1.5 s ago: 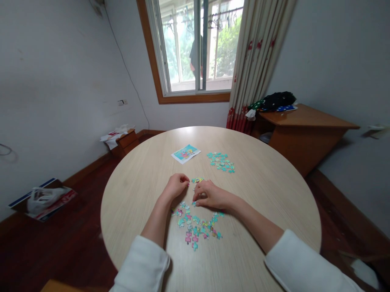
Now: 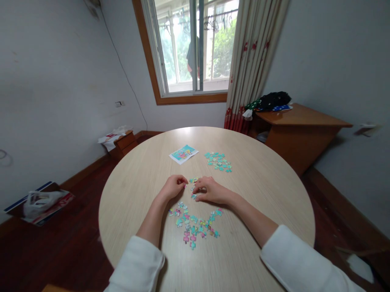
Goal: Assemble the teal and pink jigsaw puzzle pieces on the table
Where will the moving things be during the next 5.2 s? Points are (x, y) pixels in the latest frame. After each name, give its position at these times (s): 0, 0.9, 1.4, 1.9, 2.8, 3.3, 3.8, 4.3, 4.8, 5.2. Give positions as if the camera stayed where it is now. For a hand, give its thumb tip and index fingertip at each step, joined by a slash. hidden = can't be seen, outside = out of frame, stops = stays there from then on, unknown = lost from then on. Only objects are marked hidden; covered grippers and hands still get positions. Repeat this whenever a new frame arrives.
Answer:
right hand: (195, 201)/(192, 195) (195, 201)/(192, 195) (195, 201)/(192, 196) (195, 201)/(193, 196) (196, 200)/(195, 195) (196, 200)/(197, 195) (197, 200)/(197, 195) (195, 196)/(197, 195) (209, 174)/(208, 176) (207, 185)/(204, 186)

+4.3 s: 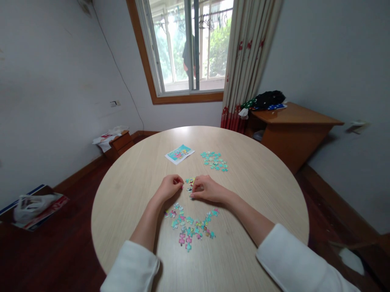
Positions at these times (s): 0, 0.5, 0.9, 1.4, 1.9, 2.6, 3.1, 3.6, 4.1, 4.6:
teal puzzle piece: (215, 213) (215, 213) (215, 213) (215, 212) (208, 202) hidden hidden hidden hidden hidden
teal puzzle piece: (212, 235) (212, 235) (212, 235) (212, 235) (212, 235) (212, 235) (211, 235) (207, 226) (207, 220) (207, 220)
right hand: (191, 196)/(193, 195) (205, 173)/(204, 175) (203, 185)/(200, 186) (216, 217)/(211, 206) (211, 205)/(209, 202) (203, 215)/(202, 212) (211, 237)/(202, 225) (206, 227)/(201, 220) (207, 211)/(209, 210) (207, 222)/(202, 216)

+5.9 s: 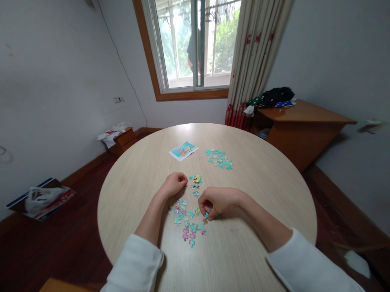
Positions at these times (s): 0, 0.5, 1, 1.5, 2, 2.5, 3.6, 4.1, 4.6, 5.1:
teal and yellow puzzle piece: (207, 217) (207, 217) (206, 217) (203, 217) (195, 181) (195, 178) (191, 178) stops
left hand: (185, 182)/(188, 184) (186, 183)/(188, 184) (183, 181)/(186, 182) (182, 180)/(184, 181) (198, 178)/(196, 181) (196, 180)/(197, 177) (189, 180)/(187, 181) stops
right hand: (211, 222)/(207, 218) (210, 221)/(206, 218) (211, 222)/(206, 219) (205, 218)/(204, 217) (196, 183)/(193, 185) (196, 177)/(193, 176) (201, 183)/(195, 181) stops

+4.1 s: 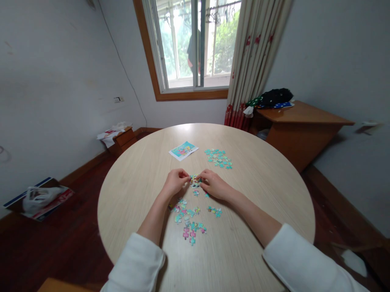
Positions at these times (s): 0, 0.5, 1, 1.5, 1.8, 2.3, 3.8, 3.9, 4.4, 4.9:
teal and yellow puzzle piece: (192, 178) (191, 177) (191, 178) (190, 178) (190, 178) (189, 178) (186, 178) stops

